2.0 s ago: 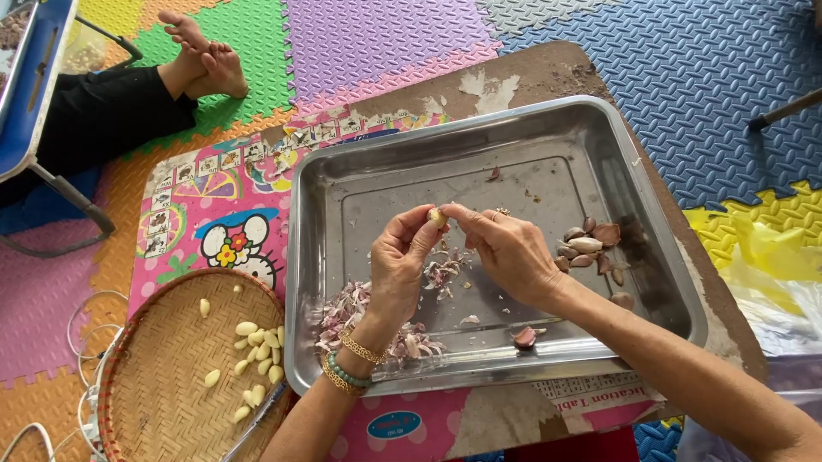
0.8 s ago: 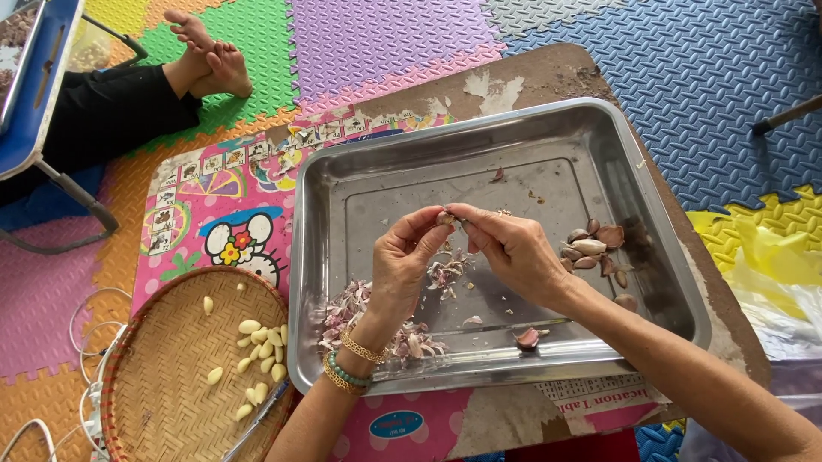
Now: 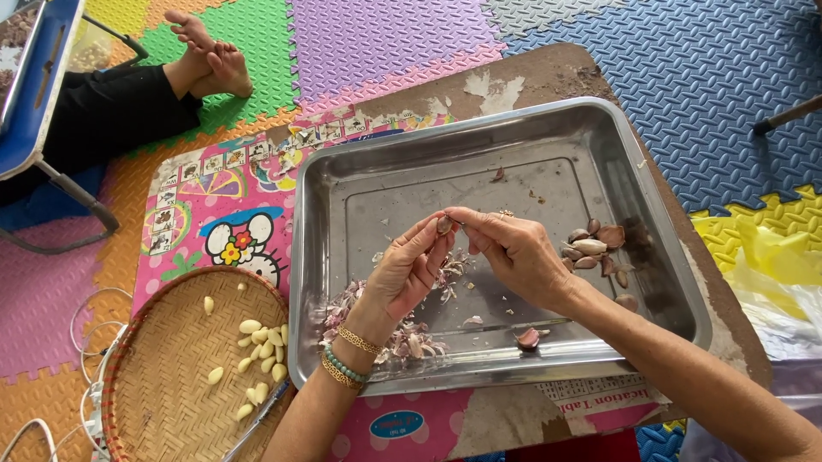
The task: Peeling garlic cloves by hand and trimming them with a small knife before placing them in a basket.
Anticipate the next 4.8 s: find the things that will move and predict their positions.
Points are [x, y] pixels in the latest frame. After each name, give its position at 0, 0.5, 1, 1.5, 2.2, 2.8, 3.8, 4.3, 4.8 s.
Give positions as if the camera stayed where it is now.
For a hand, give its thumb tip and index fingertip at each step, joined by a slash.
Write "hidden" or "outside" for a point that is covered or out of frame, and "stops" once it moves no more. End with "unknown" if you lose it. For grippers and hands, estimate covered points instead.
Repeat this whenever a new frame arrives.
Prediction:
small black-handled knife: hidden hidden hidden [504, 246] [516, 249] [514, 252] [493, 237] [487, 230] [486, 232]

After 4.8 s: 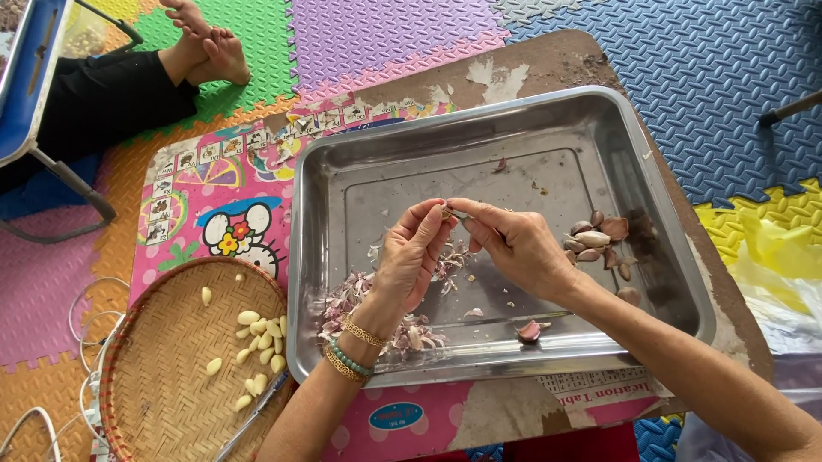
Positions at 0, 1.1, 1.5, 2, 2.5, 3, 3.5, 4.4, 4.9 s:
left hand: [434, 211]/[438, 204] [428, 211]/[438, 197] [421, 208]/[430, 193] [434, 211]/[438, 195] [451, 218]/[444, 202] [447, 221]/[443, 207] [437, 214]/[443, 200] [423, 208]/[437, 196] [456, 220]/[443, 204]
right hand: [473, 223]/[452, 201] [486, 209]/[465, 190] [486, 208]/[467, 197] [477, 215]/[457, 199] [475, 217]/[455, 201] [489, 197]/[471, 182] [474, 217]/[453, 203] stops

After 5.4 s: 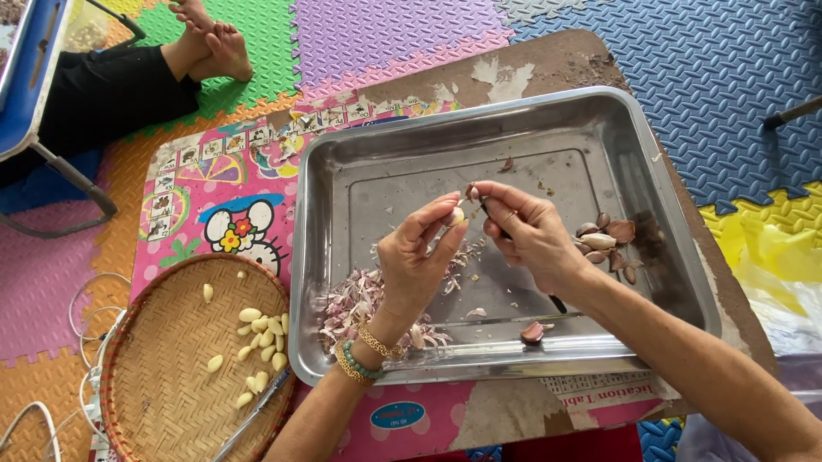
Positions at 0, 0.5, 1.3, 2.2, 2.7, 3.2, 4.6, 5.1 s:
small black-handled knife: [512, 244] [498, 235] [495, 236] [492, 234] [494, 236] [494, 234] [515, 242] [520, 245]
left hand: [464, 227]/[452, 204] [469, 235]/[455, 204] [451, 216]/[446, 200] [444, 217]/[443, 200] [445, 216]/[443, 200] [444, 213]/[442, 197] [431, 209]/[438, 202] [432, 209]/[438, 208]
right hand: [490, 200]/[472, 185] [484, 211]/[466, 194] [482, 220]/[458, 203] [482, 225]/[458, 206] [480, 217]/[459, 201] [480, 217]/[459, 200] [482, 232]/[455, 212] [488, 235]/[450, 214]

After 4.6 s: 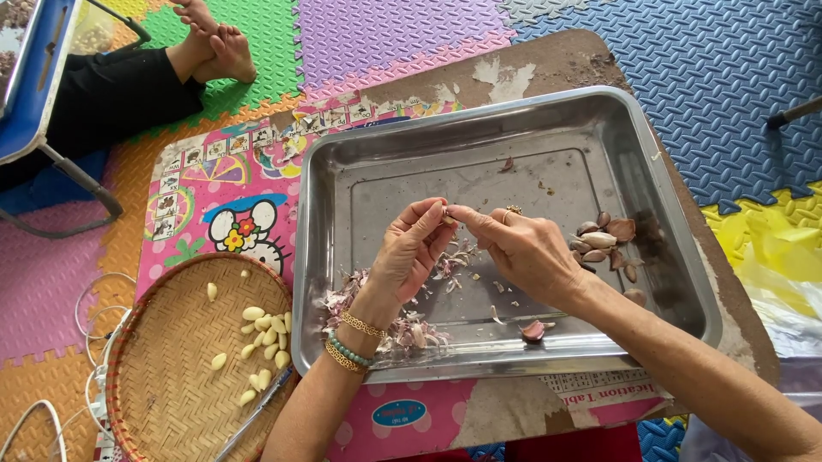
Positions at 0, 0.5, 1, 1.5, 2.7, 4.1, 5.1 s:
small black-handled knife: [516, 241] [521, 244] [509, 239] [497, 235] [493, 228] stops
left hand: [433, 209]/[440, 201] [434, 209]/[440, 208] [437, 210]/[440, 208] [443, 211]/[447, 201] [435, 208]/[444, 199] [446, 215]/[447, 193] [448, 217]/[447, 197]
right hand: [484, 231]/[456, 211] [489, 234]/[452, 213] [478, 225]/[454, 206] [478, 213]/[457, 200] [474, 227]/[458, 197] [484, 214]/[467, 196] [485, 218]/[462, 200]

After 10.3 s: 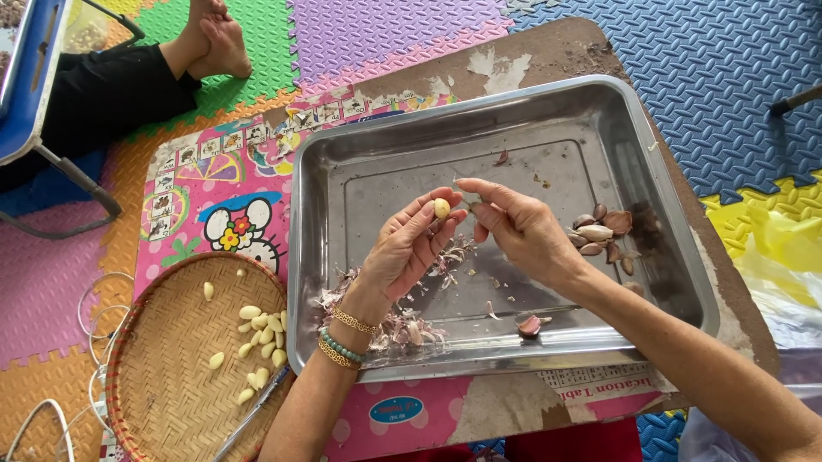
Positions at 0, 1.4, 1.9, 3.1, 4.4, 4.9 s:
small black-handled knife: [492, 222] [491, 220] [491, 222] [510, 239] [491, 234] [488, 233]
left hand: [431, 206]/[447, 188] [441, 212]/[436, 194] [430, 207]/[436, 192] [465, 229]/[458, 197] [457, 227]/[439, 205] [457, 225]/[441, 205]
right hand: [479, 210]/[460, 184] [480, 206]/[460, 197] [479, 207]/[460, 196] [472, 217]/[463, 210] [474, 223]/[453, 208] [469, 223]/[448, 204]

